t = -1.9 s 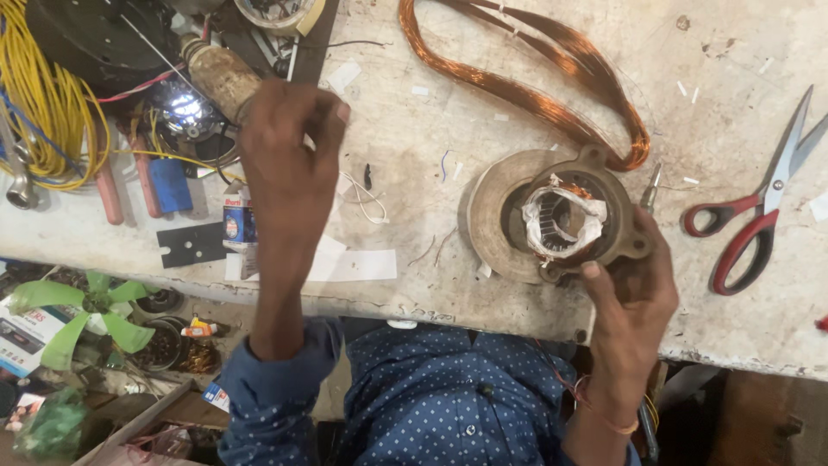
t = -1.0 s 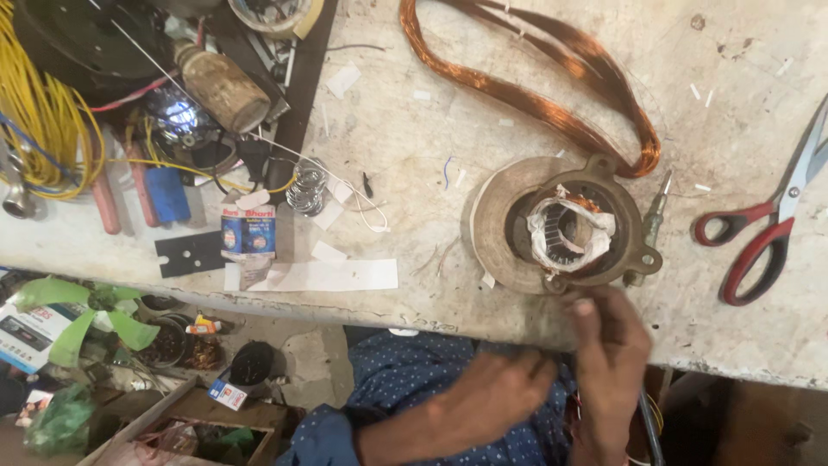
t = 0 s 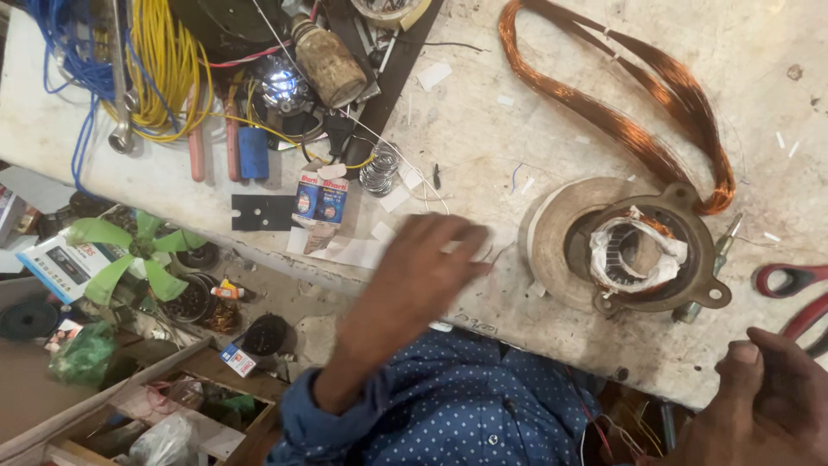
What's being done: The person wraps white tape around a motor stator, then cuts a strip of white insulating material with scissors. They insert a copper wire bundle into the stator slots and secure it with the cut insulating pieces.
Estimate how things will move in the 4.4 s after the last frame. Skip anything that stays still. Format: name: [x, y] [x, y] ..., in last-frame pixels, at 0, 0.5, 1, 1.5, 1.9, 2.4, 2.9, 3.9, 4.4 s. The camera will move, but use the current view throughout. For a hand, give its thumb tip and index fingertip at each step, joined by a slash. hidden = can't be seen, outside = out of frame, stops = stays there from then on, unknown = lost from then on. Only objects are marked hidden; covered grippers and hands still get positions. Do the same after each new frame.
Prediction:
red-handled scissors: [800, 295] [800, 295] [800, 295] [800, 295] [800, 295] outside [819, 252] [486, 324] [432, 299]
white insulating strip: [343, 250] [392, 217] [440, 185] [436, 188] [461, 142] [477, 165] [475, 150] [478, 163] [483, 184]
small blue and white solder wire box: [321, 203] [310, 211] [301, 215] stops
left hand: [494, 276]/[493, 243] [438, 235]/[443, 216] [388, 181]/[374, 173] [356, 215]/[348, 190] [373, 188]/[364, 168] [398, 195]/[389, 176] [406, 197]/[396, 171] [395, 210]/[386, 185] [407, 223]/[396, 199]
right hand: [740, 355]/[748, 341] [736, 356]/[763, 340] [732, 353]/[775, 351] [765, 338]/[791, 339] [760, 287]/[804, 290] [777, 248]/[816, 279] [786, 264]/[824, 272] [485, 418]/[480, 329] [432, 368]/[427, 318]

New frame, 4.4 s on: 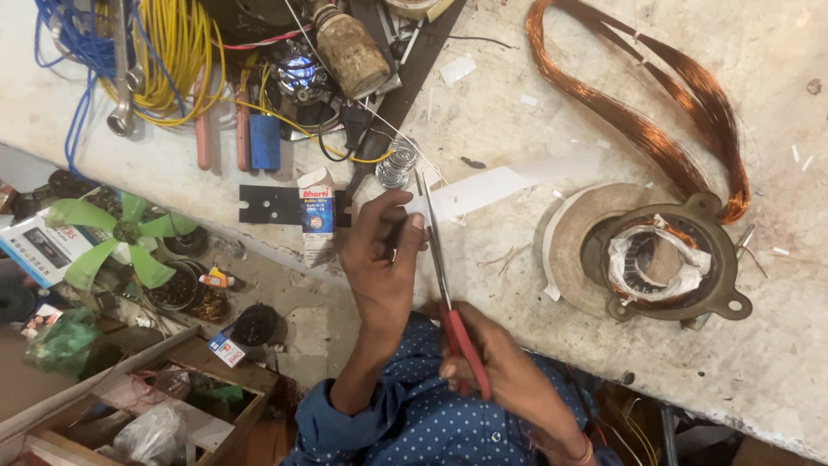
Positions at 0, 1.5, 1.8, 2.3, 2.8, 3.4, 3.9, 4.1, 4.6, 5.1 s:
red-handled scissors: [448, 300] [504, 285] [495, 293] [456, 325] [443, 299] [447, 297] [488, 294] [490, 294] [455, 310] [440, 294]
white insulating strip: [498, 184] [501, 175] [500, 170] [461, 150] [498, 198] [497, 192] [494, 183] [497, 182] [457, 155] [475, 173]
left hand: [418, 220]/[407, 196] [433, 207]/[427, 172] [444, 214]/[433, 185] [388, 188]/[374, 171] [421, 218]/[407, 197] [422, 218]/[410, 195] [421, 203]/[409, 166] [441, 208]/[426, 179] [394, 181]/[374, 160] [403, 198]/[387, 175]
right hand: [437, 367]/[431, 315] [470, 368]/[467, 298] [457, 368]/[458, 303] [438, 398]/[434, 330] [425, 362]/[435, 338] [426, 358]/[433, 328] [453, 379]/[454, 306] [460, 371]/[456, 304] [437, 385]/[428, 318] [428, 362]/[430, 332]

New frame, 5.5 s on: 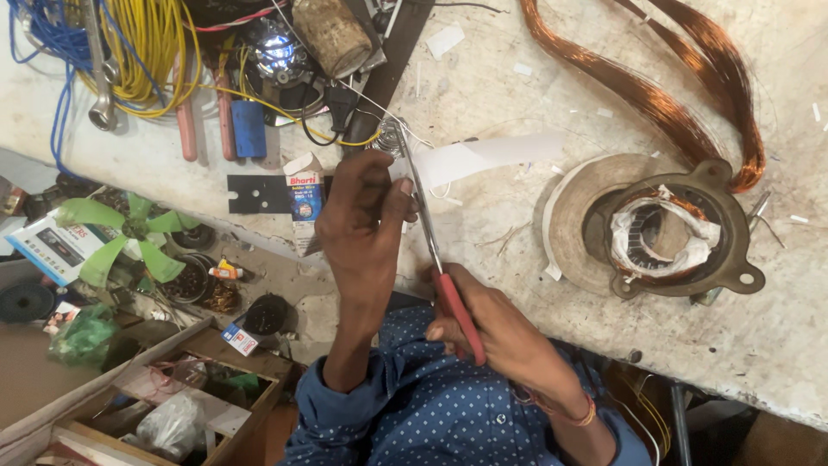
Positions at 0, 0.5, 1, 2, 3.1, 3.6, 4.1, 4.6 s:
red-handled scissors: [436, 261] [442, 259] [501, 247] [469, 284] [445, 262] [471, 261] [490, 261] [462, 280]
white insulating strip: [476, 155] [471, 147] [485, 136] [440, 138] [479, 156] [468, 140] [468, 138] [461, 134]
left hand: [406, 185]/[388, 159] [410, 181]/[393, 155] [433, 162]/[415, 129] [372, 159]/[354, 140] [415, 184]/[400, 152] [406, 170]/[380, 128] [425, 157]/[411, 144] [409, 164]/[387, 129]
right hand: [421, 331]/[426, 288] [425, 325]/[435, 297] [469, 327]/[465, 263] [449, 358]/[443, 296] [428, 331]/[435, 291] [441, 335]/[444, 281] [461, 336]/[457, 274] [440, 351]/[438, 289]

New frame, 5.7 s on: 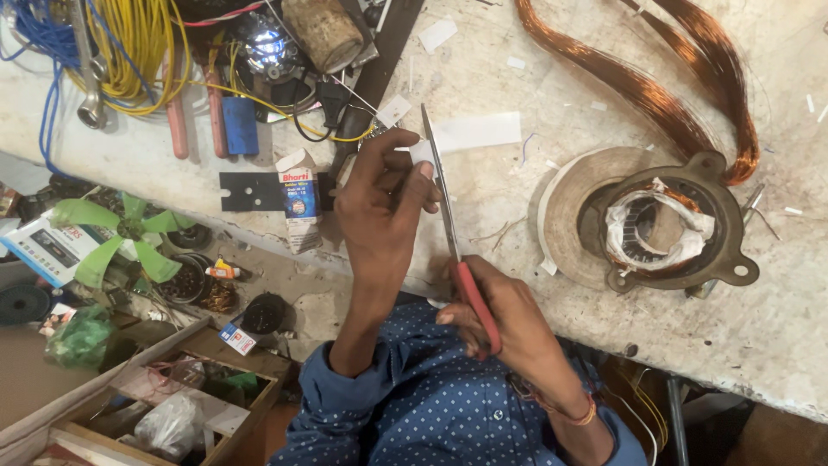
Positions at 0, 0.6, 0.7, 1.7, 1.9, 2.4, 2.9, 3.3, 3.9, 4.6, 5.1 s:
red-handled scissors: [454, 249] [502, 240] [500, 242] [467, 239] [465, 238] [468, 237] [510, 235] [500, 239] [473, 257] [465, 237] [469, 234]
white insulating strip: [470, 132] [468, 113] [463, 97] [487, 120] [485, 123] [500, 121] [530, 107] [505, 101] [460, 90] [480, 131] [503, 110]
left hand: [426, 167]/[414, 135] [440, 135]/[428, 108] [437, 121]/[428, 106] [450, 147]/[441, 116] [449, 147]/[440, 118] [449, 145]/[443, 116] [497, 124]/[485, 86] [494, 109]/[492, 92] [432, 114]/[418, 87] [446, 150]/[441, 124] [442, 143]/[436, 113]
right hand: [435, 315]/[445, 290] [473, 310]/[468, 256] [473, 309]/[466, 259] [452, 304]/[446, 272] [447, 300]/[452, 282] [445, 298]/[448, 270] [472, 308]/[475, 247] [465, 309]/[466, 257] [456, 329]/[453, 280] [448, 299]/[454, 277] [452, 296]/[452, 263]

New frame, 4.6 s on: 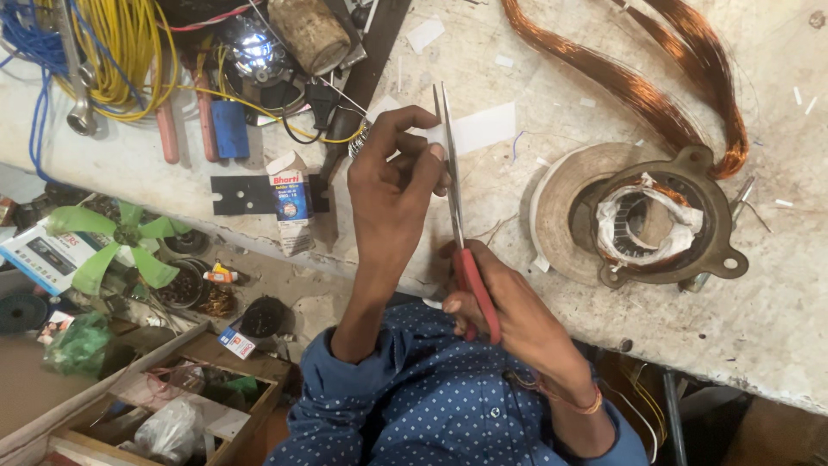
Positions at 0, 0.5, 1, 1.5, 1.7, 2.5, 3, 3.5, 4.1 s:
red-handled scissors: [459, 236] [463, 233] [511, 223] [499, 230] [484, 237] [466, 244] [461, 235] [465, 235] [504, 229]
white insulating strip: [471, 129] [493, 108] [493, 108] [484, 100] [451, 69] [476, 114] [475, 127] [481, 121] [496, 93]
left hand: [437, 150]/[431, 123] [434, 143]/[426, 113] [484, 128]/[474, 90] [462, 116]/[461, 104] [430, 90]/[426, 89] [443, 121]/[443, 101] [447, 144]/[440, 115] [446, 141]/[440, 115] [496, 116]/[481, 78]
right hand: [444, 298]/[449, 277] [447, 296]/[446, 262] [477, 289]/[476, 239] [468, 294]/[467, 248] [458, 304]/[454, 256] [446, 307]/[442, 270] [440, 296]/[441, 262] [445, 298]/[443, 266] [474, 296]/[471, 245]

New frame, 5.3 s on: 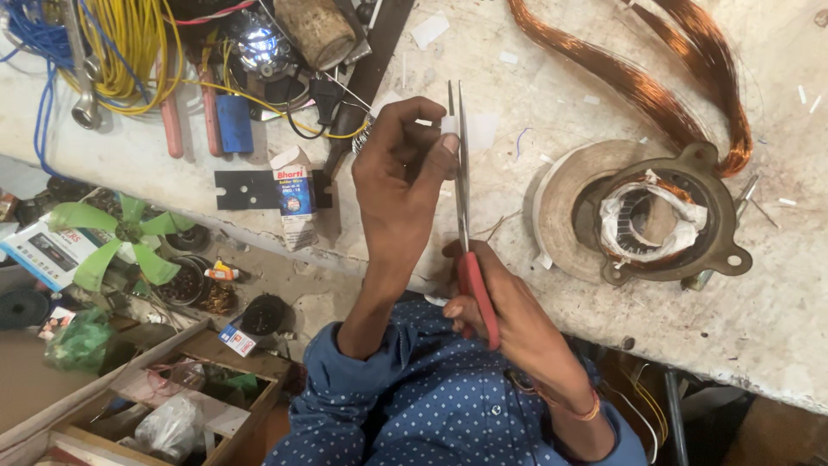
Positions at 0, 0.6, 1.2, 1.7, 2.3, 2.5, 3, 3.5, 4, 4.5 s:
red-handled scissors: [464, 237] [468, 234] [516, 223] [511, 226] [491, 232] [485, 234] [480, 229] [480, 227] [497, 231] [484, 238]
white insulating strip: [472, 131] [487, 128] hidden hidden [474, 96] [478, 111] [473, 115] [469, 113] [458, 123] [472, 133]
left hand: [454, 141]/[441, 115] [450, 138]/[437, 114] [500, 137]/[510, 104] [472, 92]/[480, 65] [472, 114]/[461, 110] [470, 123]/[450, 107] [474, 134]/[456, 106] [471, 132]/[455, 104] [463, 134]/[443, 103] [466, 132]/[464, 122]
right hand: [446, 302]/[444, 260] [448, 295]/[450, 270] [481, 286]/[481, 235] [478, 288]/[475, 239] [461, 296]/[461, 256] [455, 299]/[460, 265] [449, 294]/[458, 251] [446, 285]/[463, 254] [461, 296]/[467, 247] [450, 309]/[465, 259]

